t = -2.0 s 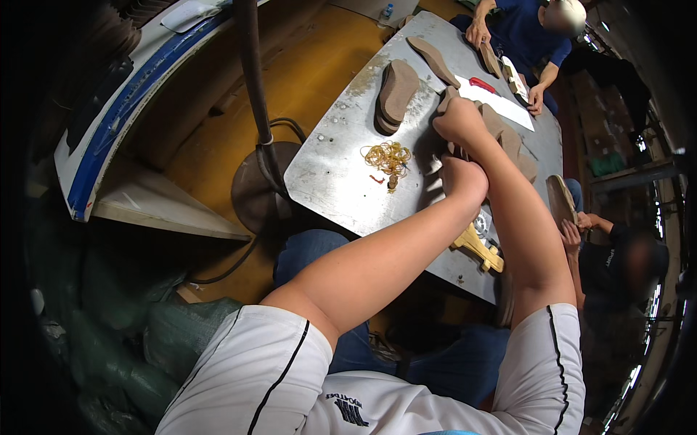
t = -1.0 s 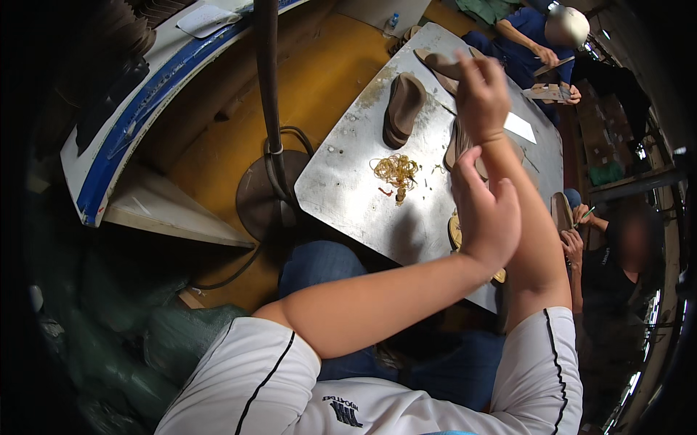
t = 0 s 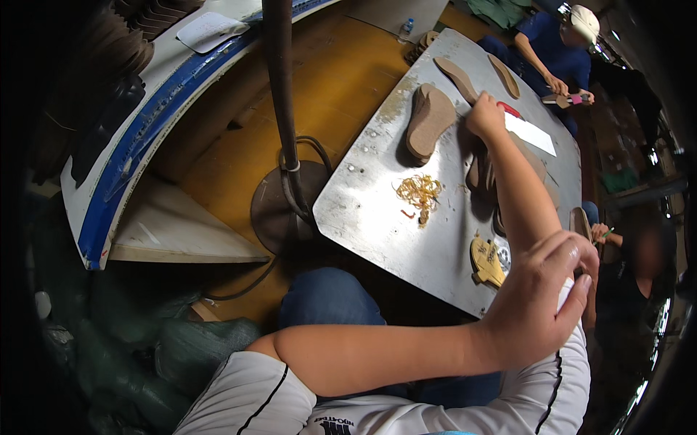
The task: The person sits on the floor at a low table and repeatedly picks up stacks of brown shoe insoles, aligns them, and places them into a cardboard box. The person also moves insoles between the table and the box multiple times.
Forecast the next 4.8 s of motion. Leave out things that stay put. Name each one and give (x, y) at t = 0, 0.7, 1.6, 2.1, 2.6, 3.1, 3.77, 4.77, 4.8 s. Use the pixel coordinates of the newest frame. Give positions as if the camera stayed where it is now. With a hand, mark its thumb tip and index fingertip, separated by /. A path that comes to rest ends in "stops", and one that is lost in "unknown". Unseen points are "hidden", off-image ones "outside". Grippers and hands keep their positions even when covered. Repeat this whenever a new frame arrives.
stack of brown insoles: (429, 124) (429, 124) (443, 113) (508, 171) (519, 271) (516, 271) (513, 275) (521, 270) (520, 268)
left hand: (579, 280)/(587, 262) (576, 251)/(580, 243) (542, 173)/(549, 173) (468, 122)/(456, 144) (548, 254)/(543, 249) (541, 262)/(538, 250) (543, 256)/(537, 248) (546, 264)/(539, 266) (546, 272)/(535, 267)
right hand: (475, 107)/(480, 94) (457, 76)/(467, 71) (422, 129)/(470, 111) (507, 186)/(494, 175) (522, 288)/(547, 250) (515, 288)/(544, 261) (517, 296)/(528, 266) (525, 294)/(537, 260) (523, 293)/(538, 262)

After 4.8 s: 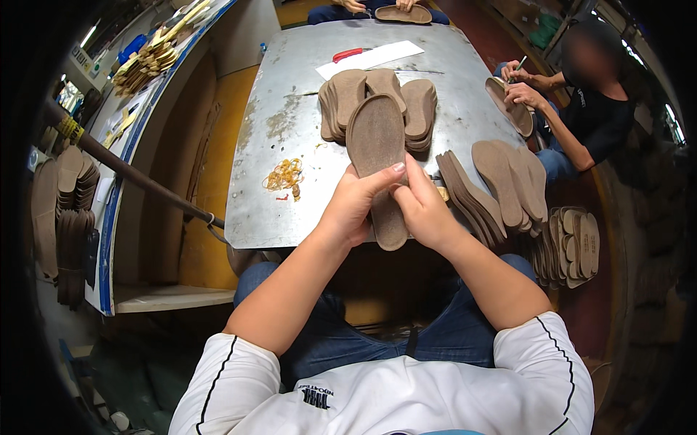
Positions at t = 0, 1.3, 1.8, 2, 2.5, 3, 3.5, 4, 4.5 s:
stack of brown insoles: (380, 165) (276, 140) (277, 138) (287, 138) (336, 144) (361, 156) (359, 156) (351, 149) (356, 158)
stack of brown insoles: (342, 98) (334, 93) (344, 84) (340, 84) (377, 124) (408, 146) (413, 147) (427, 151) (429, 150)
left hand: (383, 148)/(396, 153) (255, 129)/(272, 131) (259, 128)/(276, 131) (269, 125)/(286, 129) (336, 128)/(350, 132) (366, 142)/(380, 143) (363, 142)/(380, 144) (348, 133)/(373, 134) (360, 145)/(356, 147)
right hand: (396, 182)/(394, 146) (334, 123)/(363, 69) (343, 103)/(367, 72) (337, 93)/(344, 84) (404, 156)/(386, 131) (406, 191)/(406, 147) (397, 179)/(400, 152) (440, 138)/(413, 143) (443, 138)/(421, 141)

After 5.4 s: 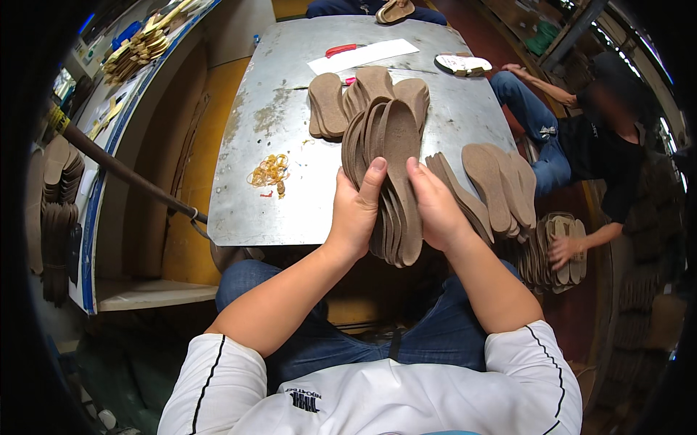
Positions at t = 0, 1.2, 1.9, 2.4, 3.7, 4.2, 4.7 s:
stack of brown insoles: (386, 179) (390, 174) (359, 172) (207, 125) (223, 132) (232, 131) (252, 128)
yellow rubber band: hidden hidden hidden hidden (290, 149) (304, 139) (328, 140)
left hand: (379, 157)/(377, 153) (412, 177)/(366, 151) (372, 156)/(380, 159) (211, 101)/(215, 104) (217, 113)/(224, 116) (228, 113)/(235, 116) (249, 110)/(258, 112)
right hand: (412, 157)/(385, 161) (416, 150)/(384, 148) (391, 164)/(396, 134) (383, 176)/(380, 172) (292, 141)/(292, 148) (309, 132)/(308, 138) (331, 129)/(331, 133)

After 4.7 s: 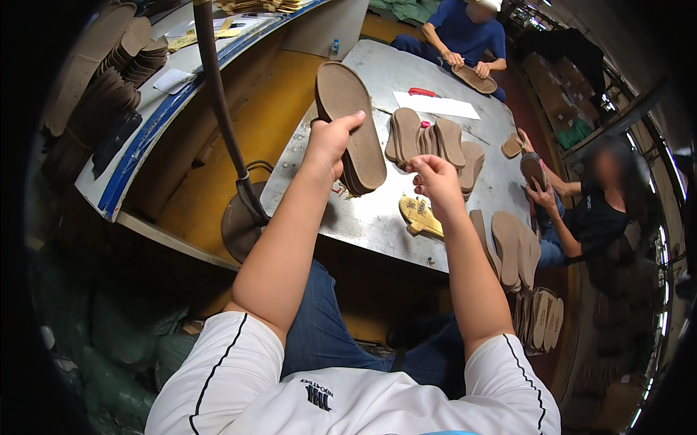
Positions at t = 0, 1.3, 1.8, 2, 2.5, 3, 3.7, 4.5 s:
stack of brown insoles: (352, 127) (426, 181) (468, 192) (426, 175) (414, 180) (464, 236) (540, 234) (552, 248)
small stack of brown insoles: (404, 135) (404, 135) (404, 135) (404, 135) (404, 135) (404, 135) (416, 135) (419, 134)
yellow rubber band: (405, 166) (443, 134) (442, 172) (433, 187) (417, 186) (457, 228) (543, 218) (555, 230)
left hand: (362, 111)/(359, 116) (432, 183)/(418, 143) (456, 207)/(459, 153) (436, 155)/(417, 142) (422, 150)/(428, 158) (473, 207)/(447, 204) (413, 152)/(384, 129) (388, 141)/(371, 110)
right hand: (413, 159)/(409, 162) (451, 131)/(447, 127) (465, 171)/(455, 170) (461, 193)/(455, 196) (483, 215)/(469, 214) (475, 227)/(450, 220) (558, 233)/(540, 217) (566, 243)/(557, 229)

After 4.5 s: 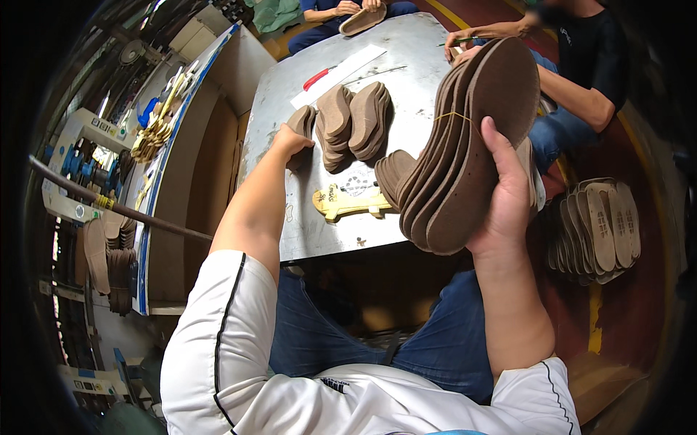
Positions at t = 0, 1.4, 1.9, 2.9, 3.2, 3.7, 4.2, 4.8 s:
stack of brown insoles: (470, 147) (457, 144) (472, 150) (480, 161) (491, 168) (486, 163) (481, 163) (497, 167)
small stack of brown insoles: (301, 130) (251, 162) (236, 175) stops
stack of brown insoles: (334, 126) (334, 126) (338, 124) (334, 117) (308, 128) (276, 142) (264, 153) (272, 151)
yellow rubber band: (453, 116) (444, 118) (457, 121) (471, 127) (487, 132) (474, 131) (470, 129) (485, 135)
left hand: (312, 143)/(286, 130) (272, 142)/(246, 137) (368, 115)/(345, 120) (341, 142)/(317, 117) (311, 153)/(290, 131) (283, 159)/(265, 155) (278, 160)/(259, 161) (396, 131)/(355, 96)
right hand: (493, 121)/(460, 110) (475, 120)/(448, 118) (490, 126)/(465, 121) (506, 134)/(478, 128) (517, 141)/(493, 132) (509, 137)/(483, 129) (506, 134)/(477, 126) (521, 143)/(492, 134)

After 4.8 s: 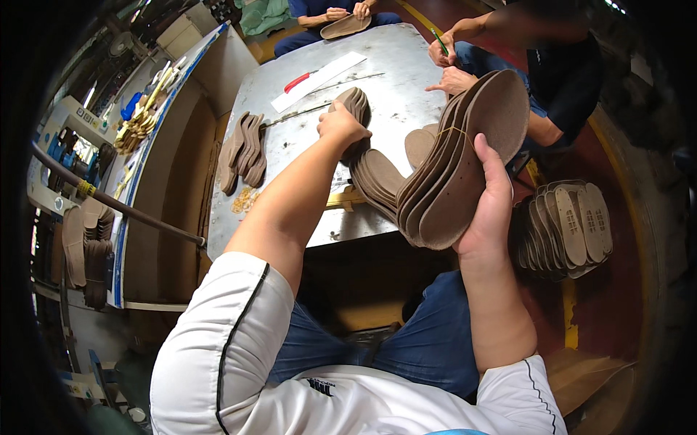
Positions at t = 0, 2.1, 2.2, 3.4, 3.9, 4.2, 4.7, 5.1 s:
stack of brown insoles: (463, 160) (611, 419) (605, 425) (516, 419) (514, 416) (517, 417) hidden hidden
stack of brown insoles: (352, 117) (274, 149) stops
left hand: (368, 134)/(331, 99) (256, 164)/(256, 159) (256, 163)/(256, 158) (259, 176)/(254, 171) (256, 182)/(255, 177) (253, 186)/(253, 179) (207, 247)/(204, 248) (78, 252)/(71, 256)
right hand: (485, 137)/(459, 130) (623, 406)/(622, 395) (615, 415)/(613, 408) (503, 433)/(532, 420) outside/(530, 415) outside/(527, 422) (567, 361)/(586, 338) (577, 318)/(592, 299)

